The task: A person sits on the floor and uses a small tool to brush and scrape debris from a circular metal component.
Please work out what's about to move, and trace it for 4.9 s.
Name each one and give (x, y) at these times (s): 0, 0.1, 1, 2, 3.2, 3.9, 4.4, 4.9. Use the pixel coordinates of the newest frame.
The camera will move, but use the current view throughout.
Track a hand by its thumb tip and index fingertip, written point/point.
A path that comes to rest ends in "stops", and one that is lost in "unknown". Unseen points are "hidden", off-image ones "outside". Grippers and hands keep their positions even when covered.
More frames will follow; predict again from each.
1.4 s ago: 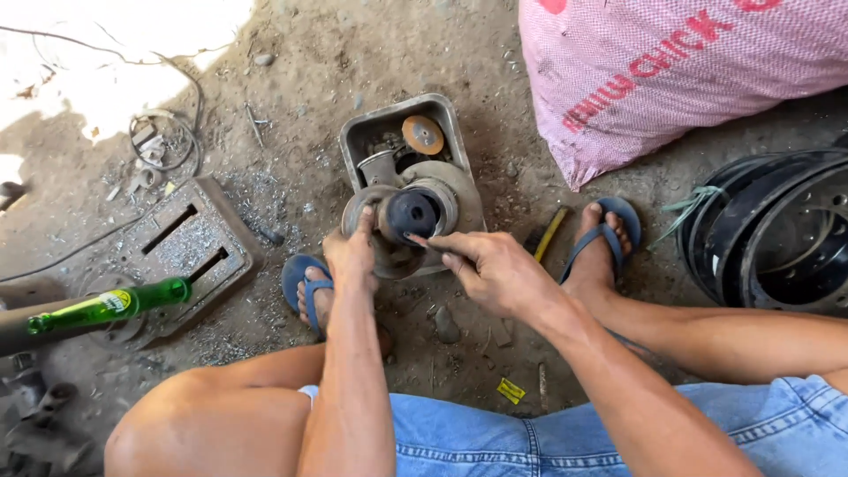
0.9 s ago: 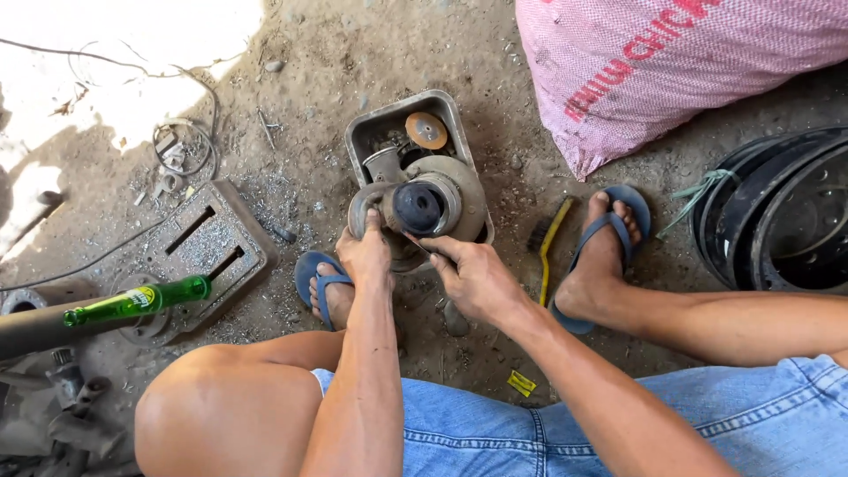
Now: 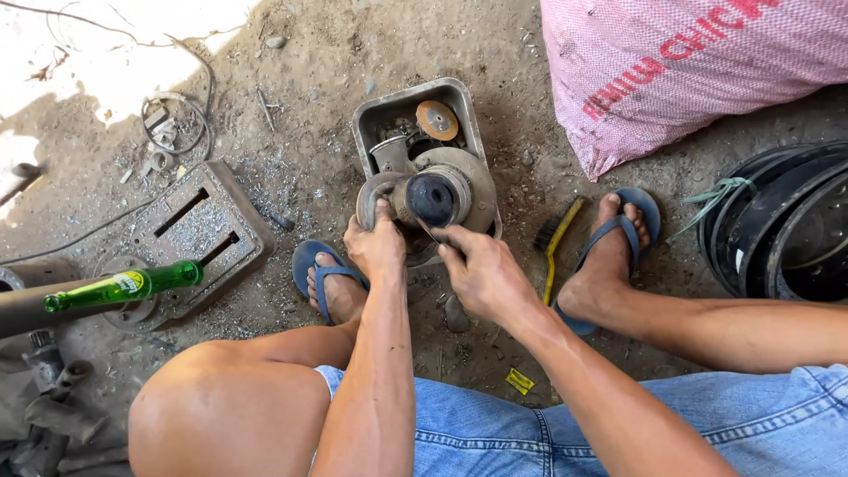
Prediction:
small thin scraping tool: (432, 233) (436, 234) (426, 214) (442, 233) (467, 232) (451, 244) (442, 241) (430, 218)
left hand: (386, 198)/(365, 211) (387, 197)/(363, 210) (385, 197)/(365, 207) (384, 196)/(367, 207) (383, 210)/(395, 224) (376, 197)/(385, 211) (376, 197)/(384, 209) (376, 196)/(382, 205)
right hand: (445, 245)/(430, 234) (446, 245)/(432, 235) (431, 221)/(419, 210) (456, 248)/(442, 243) (482, 242)/(464, 233) (461, 258)/(446, 249) (458, 256)/(441, 247) (439, 229)/(427, 219)

